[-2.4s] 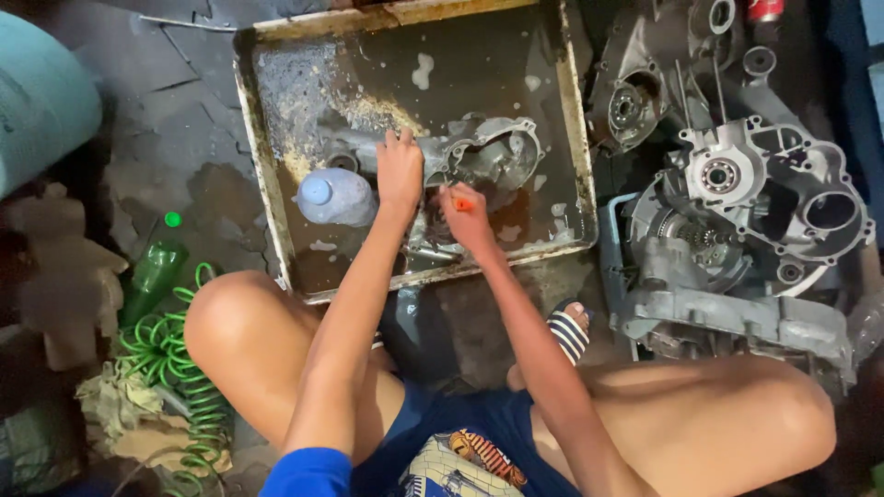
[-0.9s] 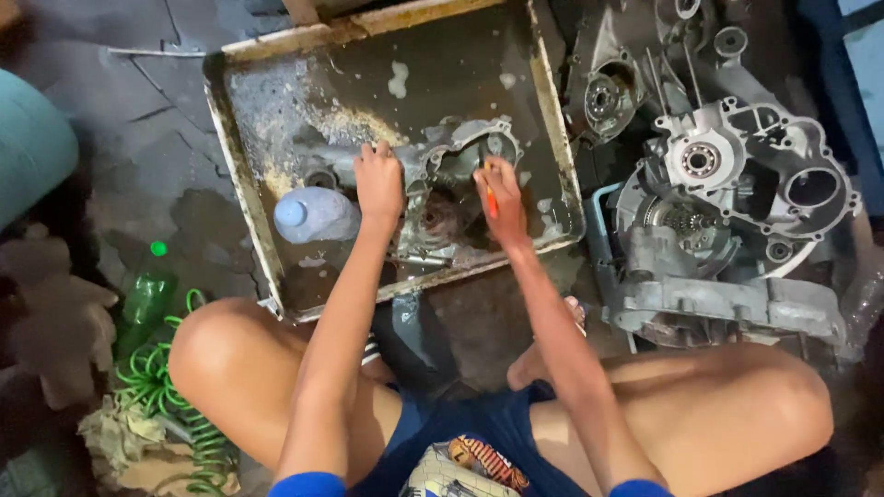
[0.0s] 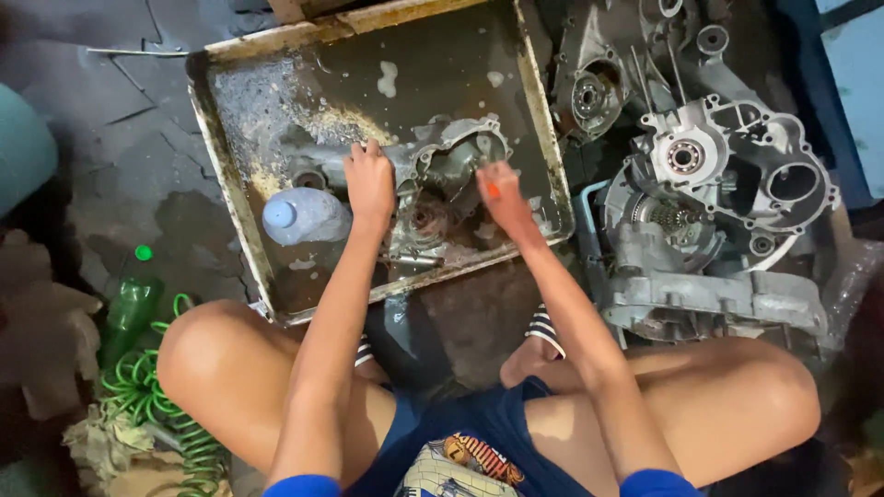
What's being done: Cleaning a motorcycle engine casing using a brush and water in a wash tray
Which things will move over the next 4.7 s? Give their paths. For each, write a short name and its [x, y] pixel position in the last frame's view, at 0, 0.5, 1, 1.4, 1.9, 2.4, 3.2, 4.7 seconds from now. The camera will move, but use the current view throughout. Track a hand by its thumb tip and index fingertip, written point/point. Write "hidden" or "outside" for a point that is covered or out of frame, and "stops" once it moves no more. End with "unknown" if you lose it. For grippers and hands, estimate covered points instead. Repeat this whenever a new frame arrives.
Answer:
orange-handled brush: [490, 188] [475, 197] [484, 187] [488, 191] [484, 193] [474, 194] [479, 186] [469, 188]
right hand: [474, 174]/[477, 181] [458, 192]/[464, 207] [469, 176]/[465, 187] [467, 177]/[462, 186] [464, 179]/[462, 196] [456, 195]/[462, 199] [457, 172]/[451, 178] [451, 174]/[447, 188]

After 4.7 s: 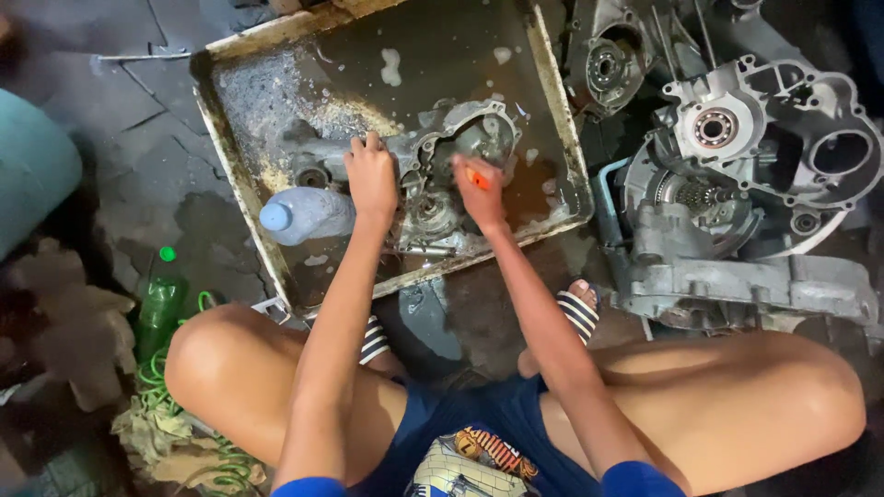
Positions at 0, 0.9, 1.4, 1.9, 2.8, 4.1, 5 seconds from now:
orange-handled brush: [475, 177] [491, 153] [490, 166] [483, 144] [470, 144] [472, 144] [480, 136]
right hand: [456, 163]/[452, 177] [476, 142]/[470, 160] [469, 152]/[459, 170] [463, 142]/[468, 159] [448, 141]/[457, 150] [458, 139]/[463, 156] [470, 130]/[464, 136]

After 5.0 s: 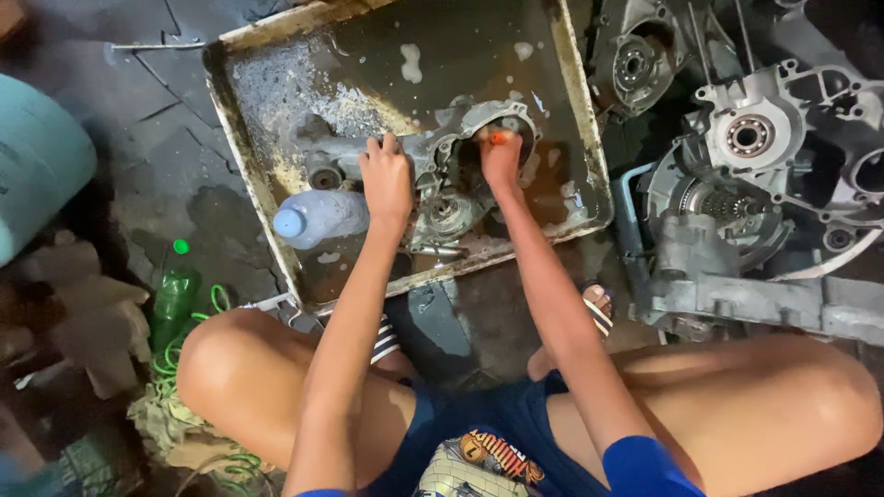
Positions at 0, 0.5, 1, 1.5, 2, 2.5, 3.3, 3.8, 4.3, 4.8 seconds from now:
orange-handled brush: [497, 138] [503, 141] [498, 142] [499, 145] [493, 143] [495, 141] [498, 138] [503, 140] [496, 141] [484, 156]
right hand: [487, 132]/[481, 137] [487, 139]/[486, 150] [485, 135]/[480, 141] [482, 136]/[474, 140] [479, 143]/[480, 154] [483, 137]/[484, 151] [488, 132]/[490, 151] [480, 136]/[494, 143] [485, 132]/[486, 152] [487, 158]/[488, 144]

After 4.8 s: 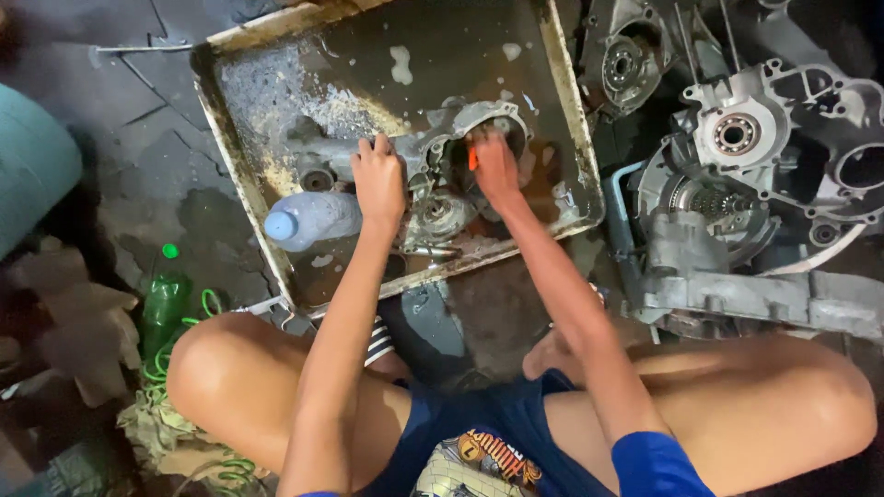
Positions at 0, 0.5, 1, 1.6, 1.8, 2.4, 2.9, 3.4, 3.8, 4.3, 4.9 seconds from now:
orange-handled brush: [472, 155] [488, 139] [487, 136] [482, 141] [490, 137] [489, 160] [473, 180] [486, 154] [495, 142] [491, 140] [483, 148]
right hand: [475, 156]/[476, 143] [475, 132]/[476, 147] [473, 136]/[472, 144] [467, 137]/[477, 148] [477, 133]/[485, 143] [473, 153]/[480, 174] [463, 166]/[469, 182] [474, 144]/[483, 166] [479, 128]/[483, 149] [477, 134]/[480, 152] [469, 141]/[471, 158]

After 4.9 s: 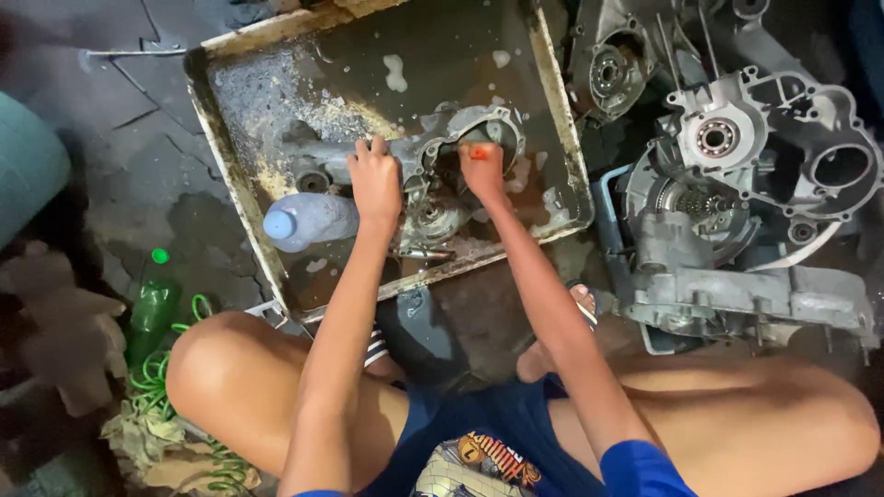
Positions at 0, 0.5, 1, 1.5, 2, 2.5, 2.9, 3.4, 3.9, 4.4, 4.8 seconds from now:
orange-handled brush: [478, 152] [494, 169] [480, 198] [478, 192] [490, 154] [494, 193] [498, 186] [499, 186] [497, 185] [499, 179] [500, 178]
right hand: [465, 146]/[467, 162] [481, 158]/[483, 183] [470, 179]/[470, 177] [471, 174]/[477, 167] [478, 145]/[488, 153] [481, 187]/[488, 201] [476, 179]/[475, 188] [475, 181]/[479, 195] [473, 179]/[474, 190] [482, 171]/[484, 189] [481, 165]/[481, 182]

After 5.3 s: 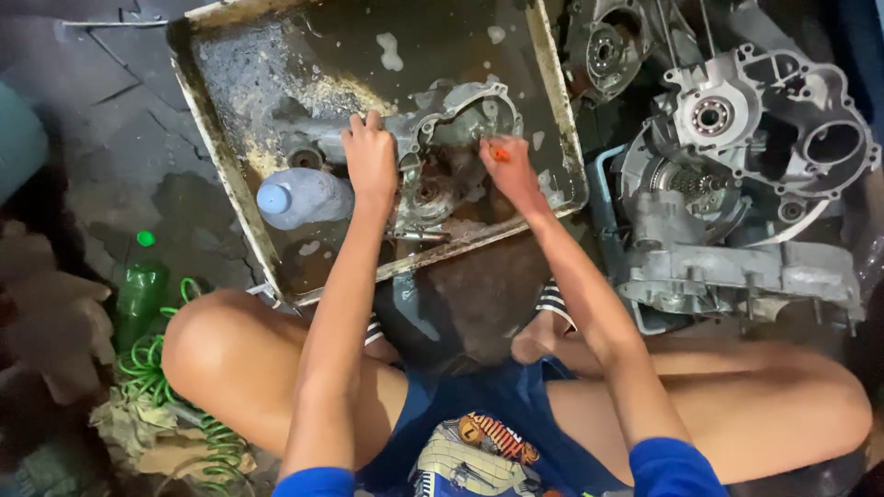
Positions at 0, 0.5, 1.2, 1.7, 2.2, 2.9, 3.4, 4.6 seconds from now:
orange-handled brush: [496, 152] [491, 162] [477, 155] [471, 149] [473, 157] [477, 146] [484, 142] [493, 157]
right hand: [479, 146]/[487, 166] [469, 154]/[465, 164] [454, 148]/[449, 156] [450, 140]/[445, 145] [446, 150]/[441, 162] [452, 138]/[451, 149] [465, 134]/[460, 153] [473, 147]/[471, 156]

